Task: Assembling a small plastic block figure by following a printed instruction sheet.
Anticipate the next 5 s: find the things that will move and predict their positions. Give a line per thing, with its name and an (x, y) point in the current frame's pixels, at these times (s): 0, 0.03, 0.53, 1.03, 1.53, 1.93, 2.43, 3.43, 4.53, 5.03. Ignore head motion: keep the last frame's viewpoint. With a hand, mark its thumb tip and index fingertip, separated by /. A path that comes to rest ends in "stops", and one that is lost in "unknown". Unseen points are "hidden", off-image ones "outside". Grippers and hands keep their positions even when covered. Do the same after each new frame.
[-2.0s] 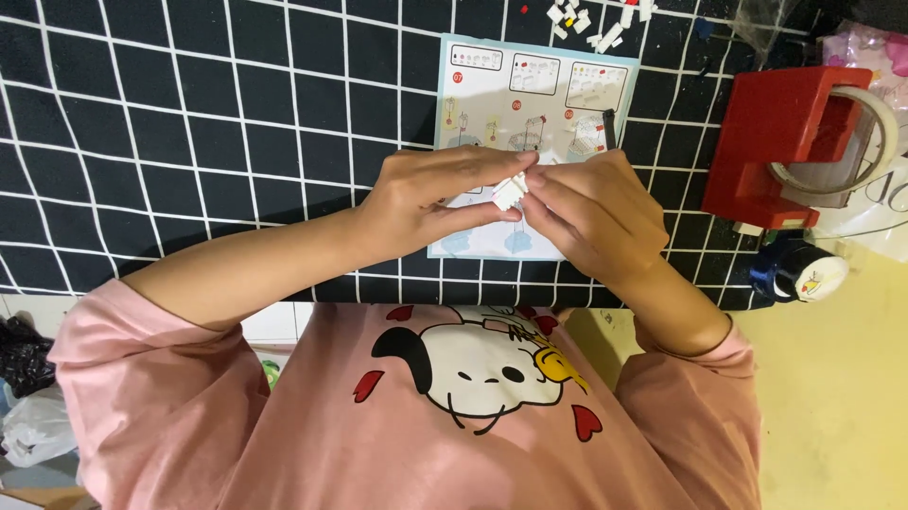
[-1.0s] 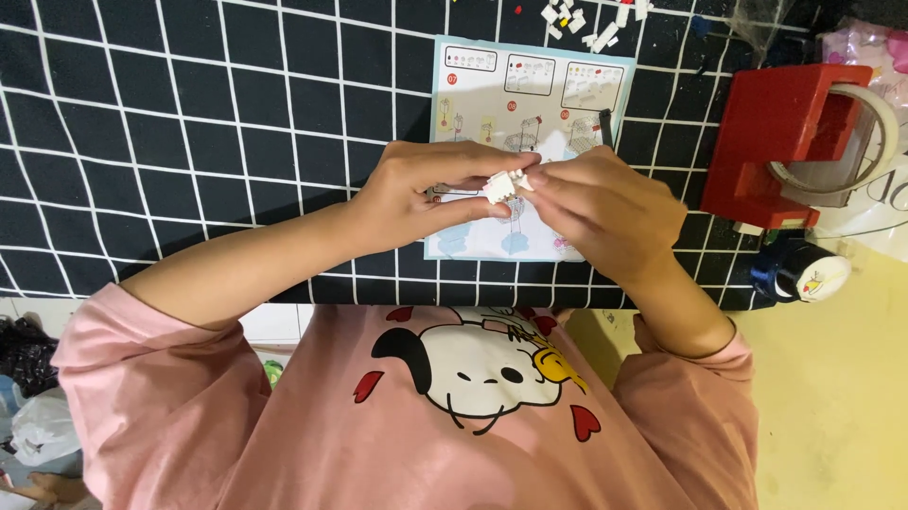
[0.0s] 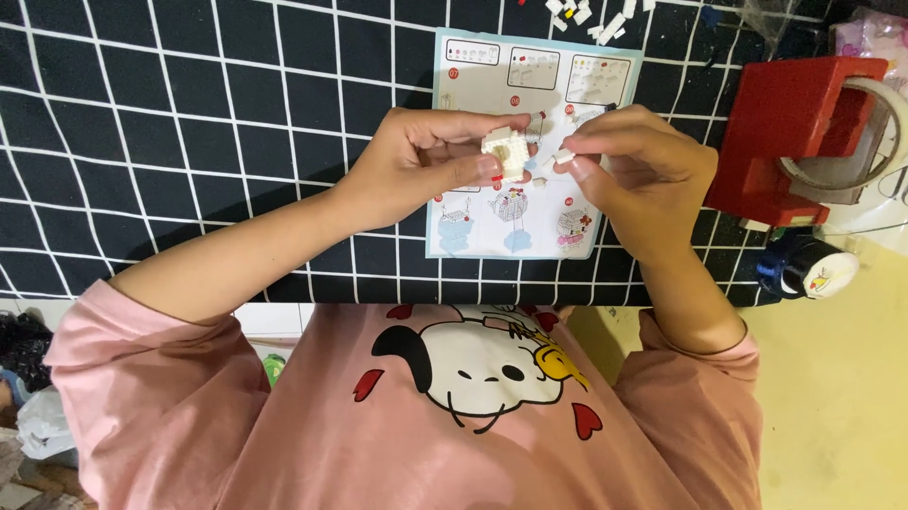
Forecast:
white block figure with red detail: (506, 153) (506, 152) (480, 146) (484, 179) (483, 174) (491, 177) (485, 182) (482, 180) (494, 176) (500, 175)
small white brick: (565, 156) (564, 155) (616, 122) (557, 148) (552, 130) (519, 164) (484, 165) hidden hidden hidden
left hand: (501, 167)/(522, 119) (502, 165)/(523, 117) (490, 181)/(481, 132) (483, 206)/(468, 154) (471, 194)/(468, 160) (476, 200)/(476, 153) (481, 197)/(472, 161) (478, 196)/(469, 168) (485, 196)/(484, 162) (484, 178)/(472, 170)
right hand: (570, 155)/(576, 142) (570, 154)/(576, 140) (615, 116)/(624, 113) (561, 145)/(560, 150) (555, 124)/(562, 125) (522, 154)/(521, 163) (486, 166)/(488, 157) (491, 162)/(478, 155) (581, 124)/(578, 122) (551, 179)/(551, 161)

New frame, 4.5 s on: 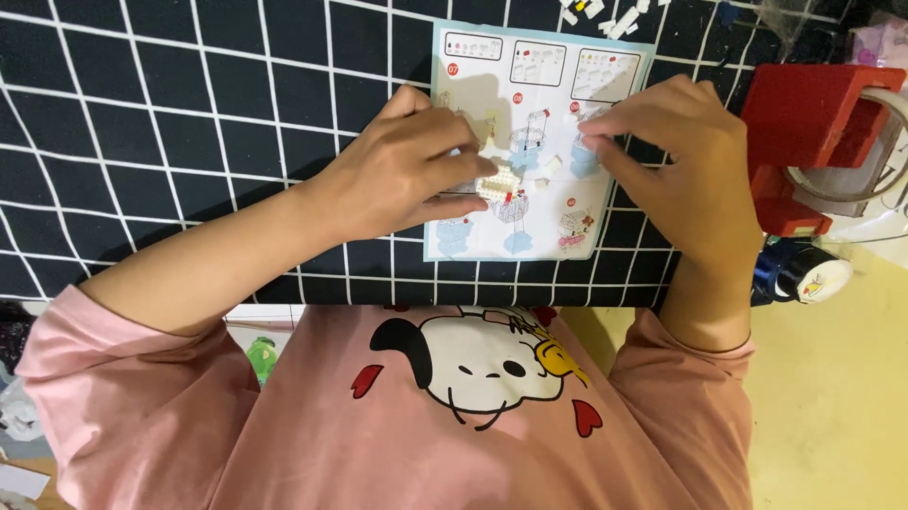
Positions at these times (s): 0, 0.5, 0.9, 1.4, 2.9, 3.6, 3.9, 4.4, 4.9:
left hand: (487, 204)/(488, 170) (486, 185)/(475, 177) (485, 192)/(470, 183) (491, 191)/(475, 179) (492, 182)/(484, 178) (495, 189)/(470, 185) (494, 190)/(478, 180) stops
right hand: (591, 132)/(588, 130) (556, 187)/(557, 169) (551, 180)/(550, 171) (555, 165)/(555, 163) (546, 197)/(544, 194) (572, 174)/(561, 162) (598, 166)/(579, 157) (602, 166)/(586, 156) (578, 166)/(562, 152)

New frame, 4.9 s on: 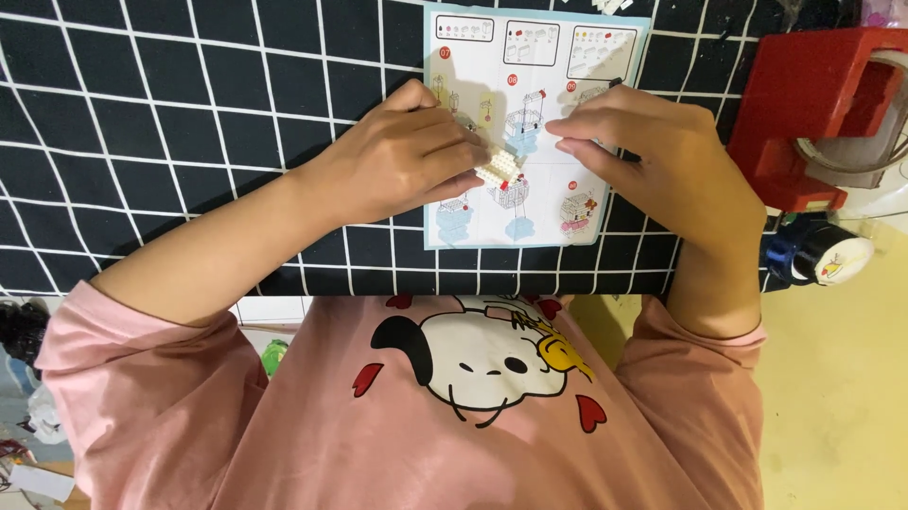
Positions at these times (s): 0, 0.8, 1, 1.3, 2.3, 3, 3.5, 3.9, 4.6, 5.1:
small white brick: (550, 128) (550, 128) (550, 128) hidden hidden hidden hidden (534, 140) (519, 147) (492, 156)
left hand: (482, 174)/(467, 159) (484, 174)/(487, 153) (483, 174)/(486, 154) (484, 176)/(487, 152) (483, 183)/(477, 146) (481, 183)/(475, 148) (480, 184)/(474, 146) (480, 182)/(485, 148) (482, 190)/(483, 150) (480, 185)/(479, 155)
right hand: (569, 145)/(553, 130) (565, 173)/(554, 159) (562, 176)/(555, 157) (557, 176)/(539, 141) (536, 194)/(517, 134) (541, 185)/(521, 129) (574, 145)/(560, 127) (545, 148)/(540, 136) (531, 148)/(525, 146) (500, 164)/(497, 160)

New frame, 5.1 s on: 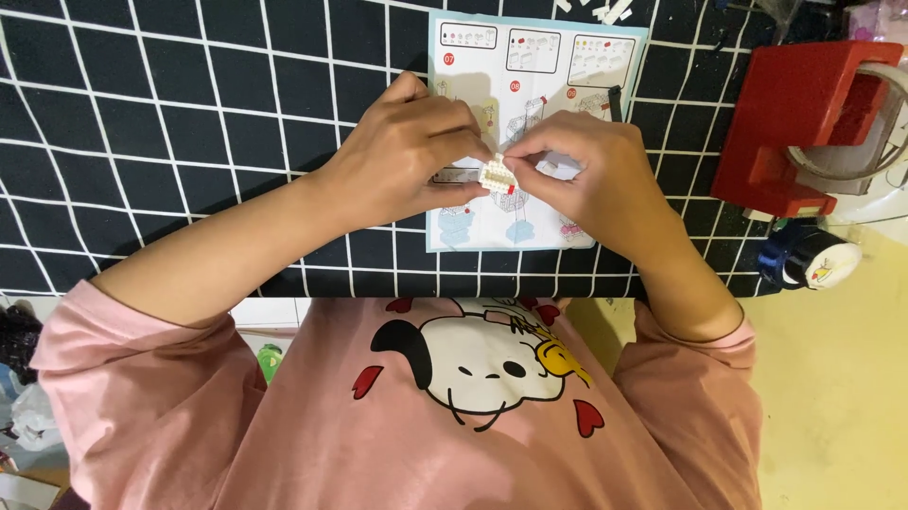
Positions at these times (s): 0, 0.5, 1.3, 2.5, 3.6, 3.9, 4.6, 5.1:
left hand: (485, 186)/(485, 156) (485, 183)/(485, 155) (485, 188)/(495, 147) (484, 185)/(488, 163) (487, 187)/(492, 147) (495, 188)/(504, 141) (490, 188)/(492, 145) (488, 188)/(493, 145)
right hand: (507, 165)/(504, 161) (504, 166)/(501, 161) (502, 165)/(502, 165) (550, 170)/(540, 152) (576, 145)/(553, 129) (549, 172)/(532, 159) (557, 159)/(540, 146) (549, 157)/(535, 140)

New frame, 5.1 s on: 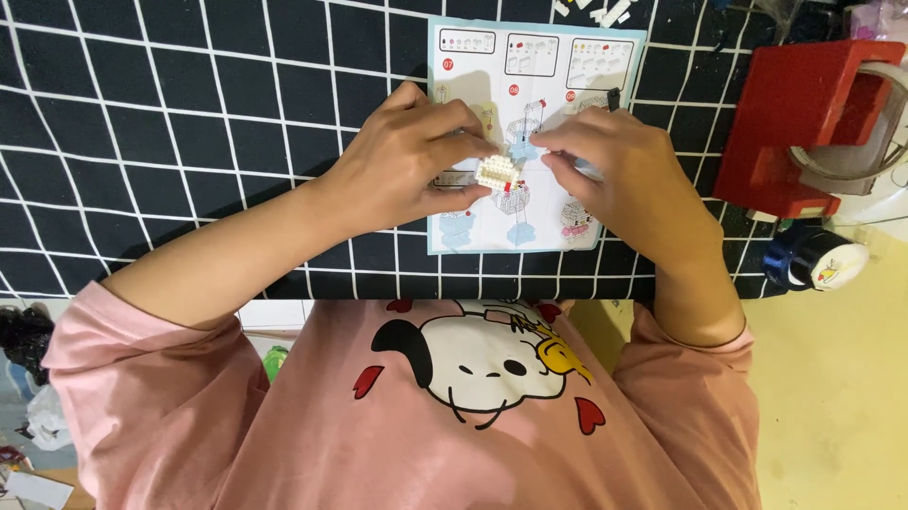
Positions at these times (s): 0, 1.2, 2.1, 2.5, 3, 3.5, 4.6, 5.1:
right hand: (548, 159)/(534, 142) (520, 177)/(512, 167) (527, 167)/(515, 156) (517, 165)/(514, 163) (515, 167)/(504, 161) (515, 175)/(505, 163) (514, 175)/(515, 174) (516, 172)/(519, 178)

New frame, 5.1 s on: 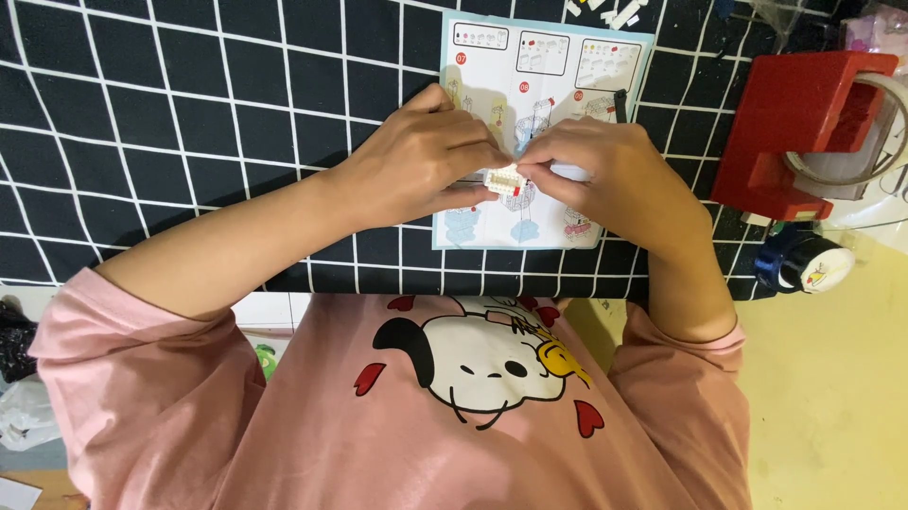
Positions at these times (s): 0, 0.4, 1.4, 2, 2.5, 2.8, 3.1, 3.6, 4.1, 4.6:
left hand: (490, 196)/(503, 162) (488, 194)/(503, 162) (493, 194)/(495, 189) (501, 195)/(494, 180) (491, 194)/(518, 159) (486, 196)/(515, 161) (483, 196)/(515, 159) (486, 196)/(516, 160) (487, 196)/(517, 161) (484, 197)/(509, 162)

